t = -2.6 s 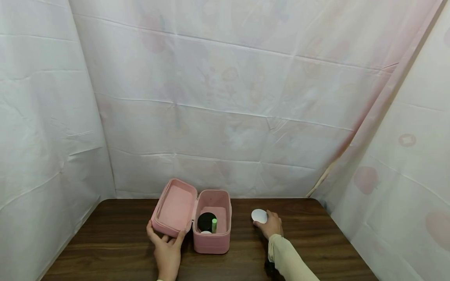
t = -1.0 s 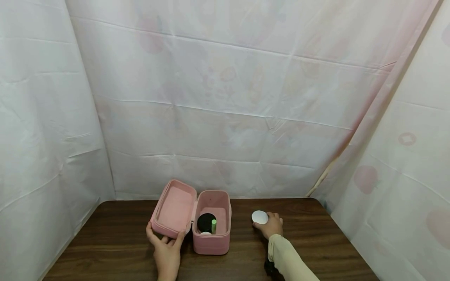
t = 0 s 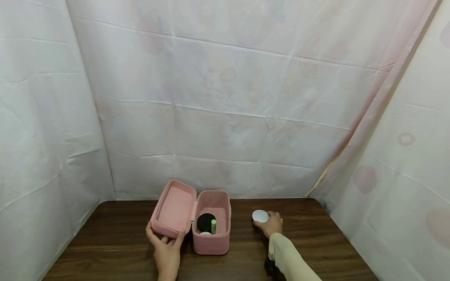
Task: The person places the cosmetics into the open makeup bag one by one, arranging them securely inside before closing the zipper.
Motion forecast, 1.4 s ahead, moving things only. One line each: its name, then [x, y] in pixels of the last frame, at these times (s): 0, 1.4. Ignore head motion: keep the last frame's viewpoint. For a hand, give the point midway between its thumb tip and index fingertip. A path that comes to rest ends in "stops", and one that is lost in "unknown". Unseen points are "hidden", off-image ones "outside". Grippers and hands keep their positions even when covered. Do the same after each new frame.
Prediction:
round cosmetic jar with white lid: [260, 216] [258, 205]
right hand: [261, 220] [258, 207]

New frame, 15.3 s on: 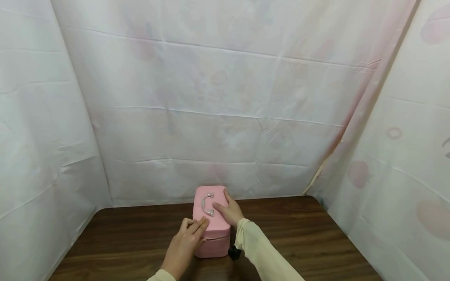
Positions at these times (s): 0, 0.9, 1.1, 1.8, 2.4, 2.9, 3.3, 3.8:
left hand: [206, 232] [189, 230] [189, 231] [194, 244] [220, 249] [217, 249] stops

